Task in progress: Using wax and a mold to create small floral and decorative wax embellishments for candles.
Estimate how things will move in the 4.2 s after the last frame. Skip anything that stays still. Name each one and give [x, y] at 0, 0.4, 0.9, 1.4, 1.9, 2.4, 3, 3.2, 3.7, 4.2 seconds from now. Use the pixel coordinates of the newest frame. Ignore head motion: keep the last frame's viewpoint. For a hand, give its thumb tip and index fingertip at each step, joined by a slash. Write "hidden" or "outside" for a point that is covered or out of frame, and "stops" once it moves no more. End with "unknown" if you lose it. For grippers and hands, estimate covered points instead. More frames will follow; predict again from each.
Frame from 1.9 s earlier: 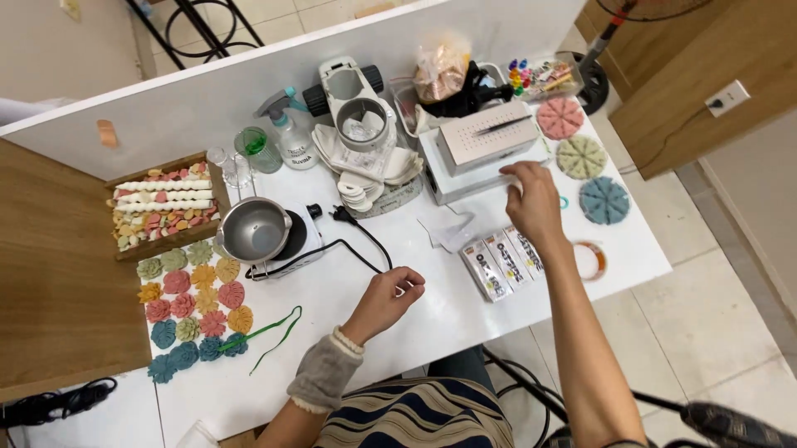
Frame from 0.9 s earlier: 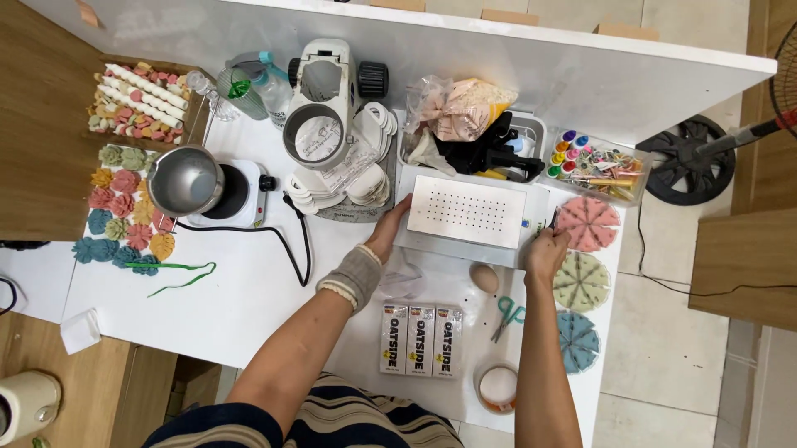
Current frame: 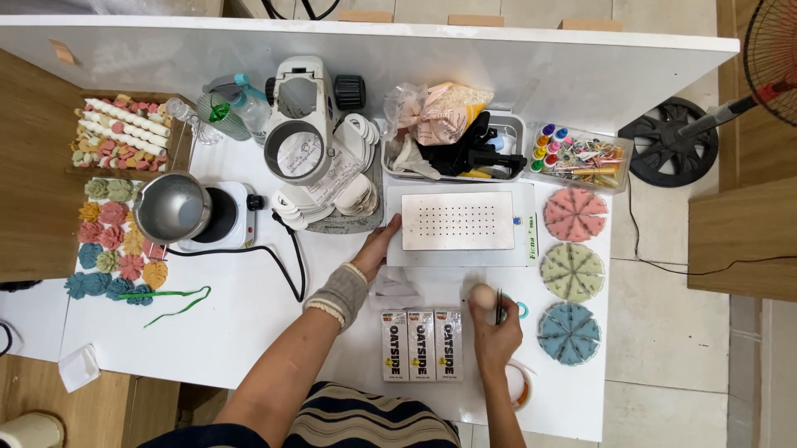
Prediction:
black tweezers: [499, 306] [598, 180] [531, 128] [545, 219] hidden hidden hidden hidden hidden hidden
beige egg: [483, 297] [571, 174] [520, 139] [519, 133] [519, 133] [519, 133] hidden hidden hidden hidden
perforated beige box: [457, 221] [457, 221] [457, 221] [462, 220] [508, 230] [289, 396] outside outside outside outside
white sealing machine: [461, 230] [467, 235] [464, 238] [466, 231] [473, 228] [286, 381] outside outside outside outside
left hand: [397, 217]/[404, 230] [404, 220]/[404, 231] [403, 223]/[399, 233] [403, 216]/[400, 227] [435, 214]/[402, 212] [176, 436]/[185, 412] outside outside outside outside
right hand: [472, 301]/[500, 297] [553, 178]/[581, 172] [509, 142]/[532, 125] [529, 215]/[534, 235] [552, 236]/[540, 250] [395, 310]/[388, 313] outside outside outside outside

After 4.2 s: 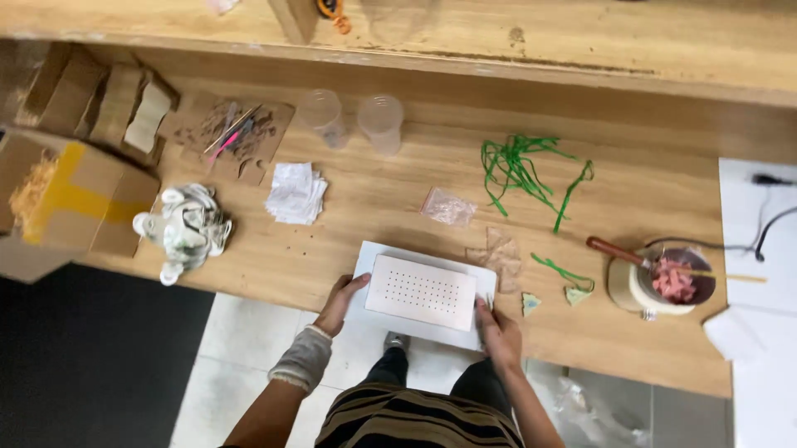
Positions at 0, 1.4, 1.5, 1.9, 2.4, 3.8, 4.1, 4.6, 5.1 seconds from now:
perforated beige box: [421, 292] [428, 268] stops
white sealing machine: [421, 296] [436, 279] stops
small white cloth: [735, 333] [735, 333] [735, 333] [735, 333] [735, 333] [689, 362] [719, 353] [752, 359] [796, 367]
small melting pot with wooden handle: [676, 277] [676, 277] [676, 277] [676, 277] [676, 277] [676, 277] [676, 277] [688, 278] [693, 275]
left hand: [364, 277]/[365, 276] [383, 230]/[375, 234] [401, 233]/[387, 244] [507, 298]/[487, 303] [642, 343]/[635, 330] [713, 361]/[686, 334] [648, 269]/[641, 236] [631, 259]/[631, 253] [637, 258]/[634, 250]
right hand: [481, 303]/[476, 316] [495, 343]/[501, 340] [508, 368]/[514, 373] [586, 384]/[588, 387] [703, 356]/[714, 345] [697, 376]/[680, 372] [746, 332]/[782, 329] [746, 283]/[739, 281] [748, 302]/[741, 297]

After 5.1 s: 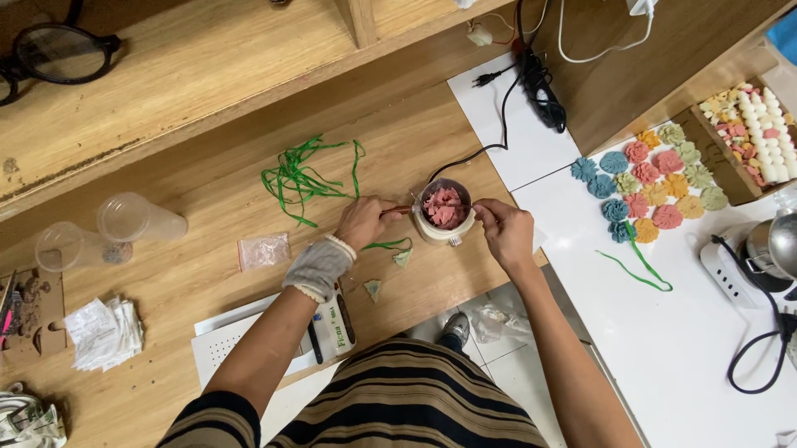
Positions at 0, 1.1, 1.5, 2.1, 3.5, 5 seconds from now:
left hand: [402, 216]/[401, 208] [400, 215]/[394, 197] [419, 196]/[412, 189] [434, 200]/[440, 194] [430, 186]/[431, 184] [429, 190]/[425, 187]
right hand: [480, 207]/[476, 204] [485, 220]/[497, 197] [466, 193]/[465, 192] [472, 223]/[467, 216] [482, 214]/[477, 209] [493, 186]/[483, 202]

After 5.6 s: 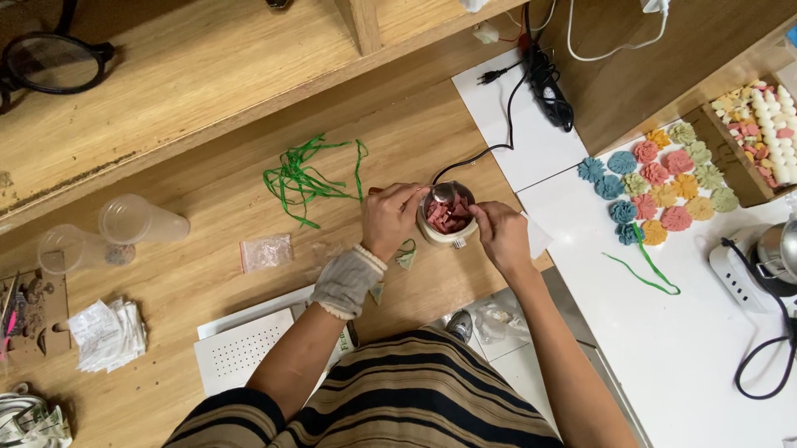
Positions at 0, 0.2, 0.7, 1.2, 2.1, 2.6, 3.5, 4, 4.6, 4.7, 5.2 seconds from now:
small white cloth: [537, 236] [537, 236] [537, 236] [537, 236] [537, 236] [537, 236] [530, 234] [600, 231] [622, 239] stops
cream electric wax warmer: [446, 228] [446, 228] [446, 228] [446, 228] [446, 228] [446, 228] [446, 228] [445, 219] [469, 215] [485, 208] [541, 241]
small melting pot with wooden handle: [447, 209] [447, 209] [447, 209] [447, 209] [447, 209] [447, 209] [447, 209] [447, 209] [477, 199] [496, 194] [563, 227]
gold stirring spoon: [466, 209] [466, 206] [455, 211] [461, 206] [455, 204] [483, 207] [503, 220] stops
silver ladle spoon: [441, 194] [437, 194] [437, 193] [437, 194] [436, 197] [441, 219] [460, 213] stops
left hand: [422, 190]/[422, 185] [416, 191]/[416, 186] [416, 190]/[414, 184] [416, 191]/[414, 186] [419, 192]/[416, 187] [428, 195]/[420, 194] [444, 280]/[440, 274] [420, 234]/[416, 224] [439, 213]/[443, 208] [457, 205]/[458, 196] [512, 219]/[518, 215]
right hand: [472, 207]/[475, 209] [476, 201]/[477, 203] [458, 215]/[462, 215] [474, 210]/[473, 210] [457, 209]/[461, 204] [495, 231]/[504, 197] [533, 246]/[543, 229] [601, 223]/[606, 217] [511, 204]/[501, 207] [529, 203]/[515, 205] [592, 242]/[574, 243]

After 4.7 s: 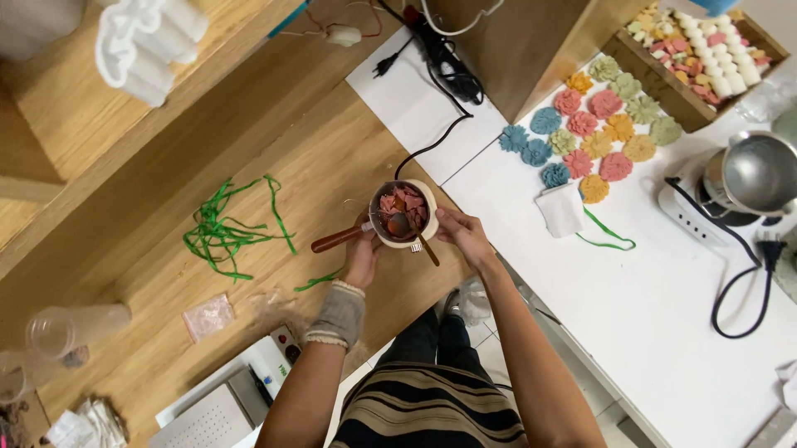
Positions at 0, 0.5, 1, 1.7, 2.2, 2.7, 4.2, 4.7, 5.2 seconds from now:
cream electric wax warmer: [406, 220] [479, 235] [496, 239] [519, 249] [524, 241] stops
small melting pot with wooden handle: [400, 212] [484, 225] [500, 228] [526, 238] [550, 235] [539, 228] stops
gold stirring spoon: [425, 245] [425, 245] [425, 245] [425, 245] [425, 245] [584, 225] [717, 191] stops
silver ladle spoon: [397, 225] [397, 225] [397, 225] [397, 225] [397, 225] [397, 225] [531, 229] [540, 245] [540, 237]
left hand: [374, 226]/[377, 213] [440, 221]/[449, 213] [462, 235]/[464, 223] [483, 245]/[483, 231] [466, 282]/[447, 268] [460, 213]/[460, 207] [480, 212]/[480, 188] [479, 216]/[477, 204] [479, 221]/[477, 210]
right hand: [440, 210]/[434, 210] [520, 232]/[509, 231] [537, 228]/[524, 236] [561, 236]/[546, 241] [582, 302]/[601, 264] [601, 225]/[597, 216] [527, 192]/[536, 193] [550, 279]/[551, 263] [543, 271]/[546, 252]

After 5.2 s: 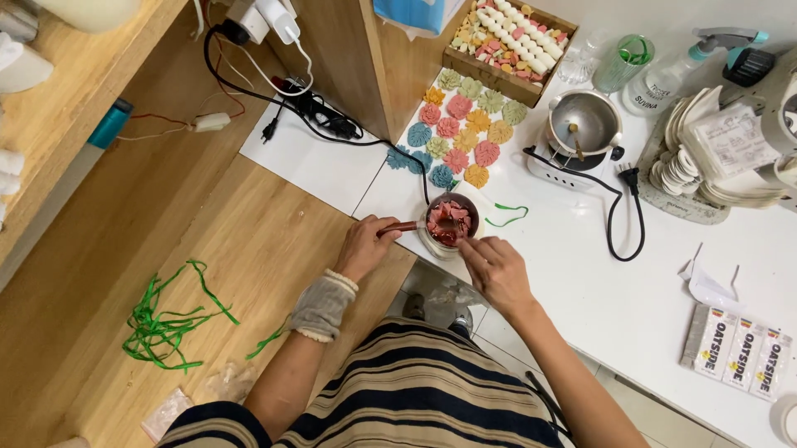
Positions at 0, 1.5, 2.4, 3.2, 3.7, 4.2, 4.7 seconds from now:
small melting pot with wooden handle: [451, 220] [473, 226] [454, 220] stops
silver ladle spoon: [450, 228] [476, 217] [453, 208] [448, 229] [436, 186] [442, 207] [453, 234]
left hand: [397, 234]/[395, 224] [448, 221]/[445, 206] [402, 231]/[393, 209] [403, 236]/[401, 231] [406, 232]/[404, 226] stops
right hand: [463, 256]/[458, 239] [470, 304]/[475, 281] [429, 264]/[446, 240] [489, 254]/[489, 245] [477, 212]/[477, 204] [486, 228]/[485, 222] [469, 247]/[464, 231]

